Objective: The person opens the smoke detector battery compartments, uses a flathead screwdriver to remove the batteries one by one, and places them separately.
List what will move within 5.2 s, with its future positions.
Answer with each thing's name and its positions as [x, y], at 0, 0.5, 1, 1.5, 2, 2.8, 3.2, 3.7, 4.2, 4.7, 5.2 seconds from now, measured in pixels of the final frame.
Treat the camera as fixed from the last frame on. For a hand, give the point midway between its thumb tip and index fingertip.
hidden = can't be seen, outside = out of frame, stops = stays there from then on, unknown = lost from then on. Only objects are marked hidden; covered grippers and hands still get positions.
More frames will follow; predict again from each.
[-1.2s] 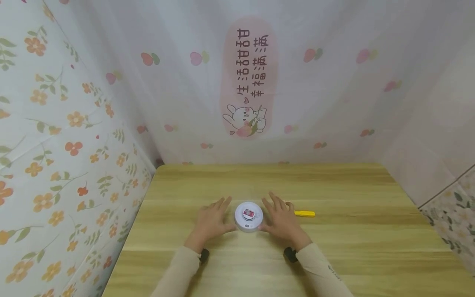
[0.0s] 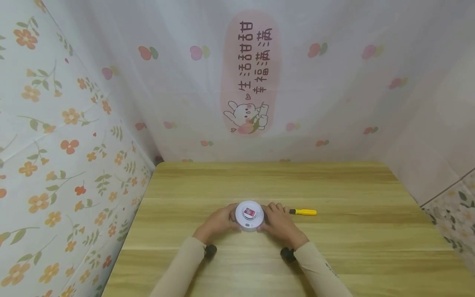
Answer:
right hand: [261, 219] [260, 219] [260, 216] [266, 209] [263, 215] [261, 225] [262, 226] [263, 216] stops

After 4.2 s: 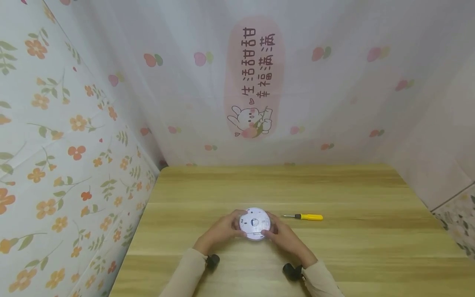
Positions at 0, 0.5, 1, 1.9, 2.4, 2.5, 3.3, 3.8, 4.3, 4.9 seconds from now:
right hand: [265, 222] [265, 223] [266, 223] [267, 223] [267, 223] [266, 223] [266, 221] [256, 221] [252, 224] [253, 225]

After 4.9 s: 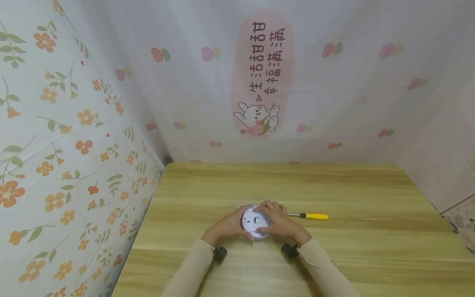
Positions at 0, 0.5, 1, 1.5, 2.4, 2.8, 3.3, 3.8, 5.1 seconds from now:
white smoke detector cover plate: [256, 220] [256, 219] [257, 220] [261, 219] [290, 225] [302, 226] [310, 232] [315, 235] [316, 237]
right hand: [257, 223] [257, 223] [257, 222] [262, 221] [291, 225] [303, 226] [311, 231] stops

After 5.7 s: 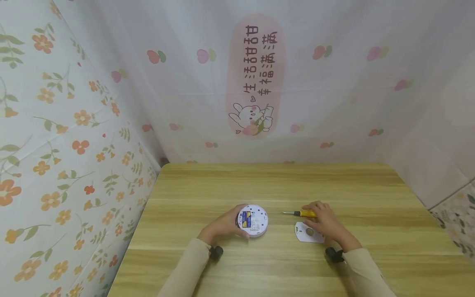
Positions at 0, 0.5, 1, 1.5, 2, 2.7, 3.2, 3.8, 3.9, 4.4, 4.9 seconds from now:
yellow-handled flathead screwdriver: [302, 214] [302, 213] [301, 212] [296, 210] [282, 212] [266, 224] [264, 228] [262, 226] stops
right hand: [306, 216] [303, 215] [303, 216] [298, 212] [285, 214] [269, 224] [265, 229] stops

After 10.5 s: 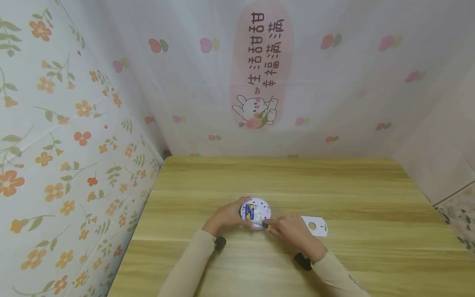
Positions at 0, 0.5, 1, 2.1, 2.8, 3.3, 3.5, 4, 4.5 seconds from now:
yellow-handled flathead screwdriver: [266, 225] [266, 226] [270, 209] [265, 203] stops
right hand: [269, 227] [268, 227] [272, 212] [267, 206] stops

